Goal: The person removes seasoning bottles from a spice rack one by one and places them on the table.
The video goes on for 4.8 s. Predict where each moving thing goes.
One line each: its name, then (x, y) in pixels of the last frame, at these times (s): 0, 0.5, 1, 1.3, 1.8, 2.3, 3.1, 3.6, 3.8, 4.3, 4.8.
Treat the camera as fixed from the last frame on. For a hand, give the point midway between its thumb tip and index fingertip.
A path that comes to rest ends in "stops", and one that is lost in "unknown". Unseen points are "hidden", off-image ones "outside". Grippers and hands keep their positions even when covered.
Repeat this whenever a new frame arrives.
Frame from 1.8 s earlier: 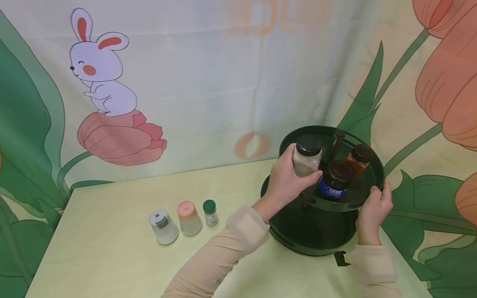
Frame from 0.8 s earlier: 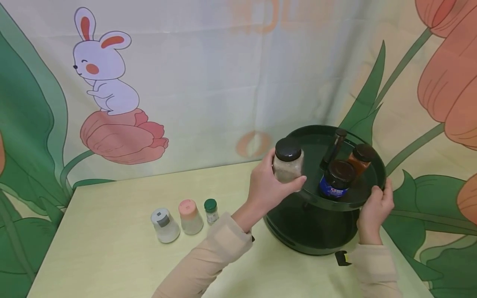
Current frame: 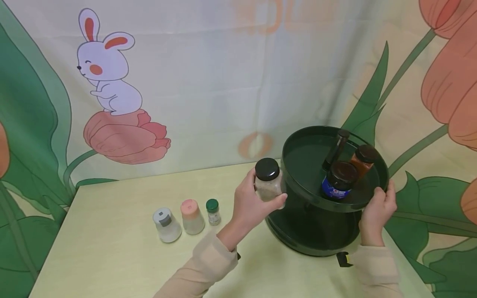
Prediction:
black-lidded glass jar of pale seasoning: (268, 180) (261, 187) (253, 193) (249, 196) (245, 200) (240, 201) (237, 203) (236, 205) (235, 205) stops
left hand: (266, 178) (257, 184) (249, 189) (246, 191) (241, 194) (238, 195) (234, 197) (233, 199) stops

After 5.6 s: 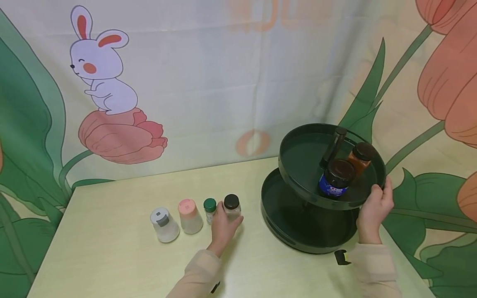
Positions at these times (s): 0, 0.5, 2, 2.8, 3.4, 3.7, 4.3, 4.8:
left hand: (228, 202) (228, 203) (220, 204) (223, 201) (238, 192) (249, 185) (275, 177) (291, 172)
right hand: (362, 177) (362, 177) (371, 167) (364, 165) (364, 169) (364, 170) unknown

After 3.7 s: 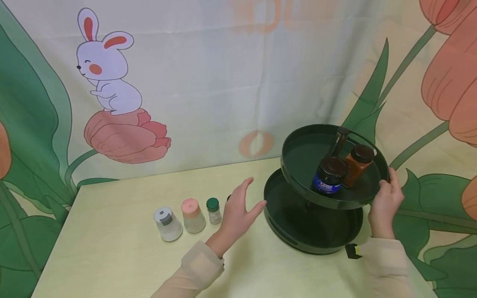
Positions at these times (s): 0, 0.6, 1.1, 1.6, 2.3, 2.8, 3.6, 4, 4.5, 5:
dark jar with blue label: (329, 175) (329, 175) (329, 175) (329, 175) (325, 174) (326, 173) (327, 173) (326, 173) (325, 170) (323, 166)
left hand: (251, 185) (277, 177) (294, 172) (302, 171) (308, 171) (311, 172) (311, 172) (312, 172) (311, 170) (311, 165)

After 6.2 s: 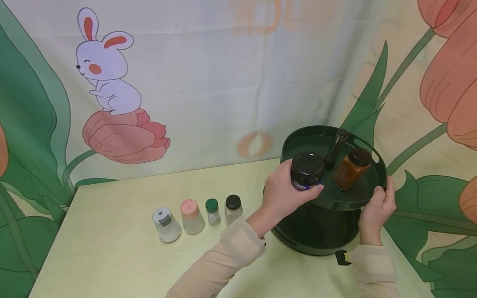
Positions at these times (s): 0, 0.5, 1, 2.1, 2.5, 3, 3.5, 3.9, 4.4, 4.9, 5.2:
dark jar with blue label: (306, 172) (300, 181) (284, 192) (254, 216) (244, 223) (231, 228) (222, 233) (212, 236) (202, 238) (199, 240) (199, 240)
left hand: (298, 172) (293, 180) (279, 190) (252, 210) (242, 216) (232, 221) (223, 224) (213, 227) (204, 229) stops

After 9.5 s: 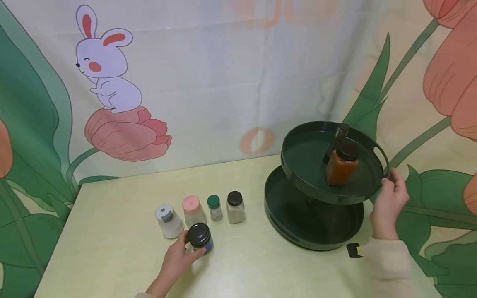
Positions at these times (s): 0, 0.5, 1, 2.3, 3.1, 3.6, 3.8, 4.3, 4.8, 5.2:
right hand: (370, 170) (370, 160) (368, 162) (365, 170) stops

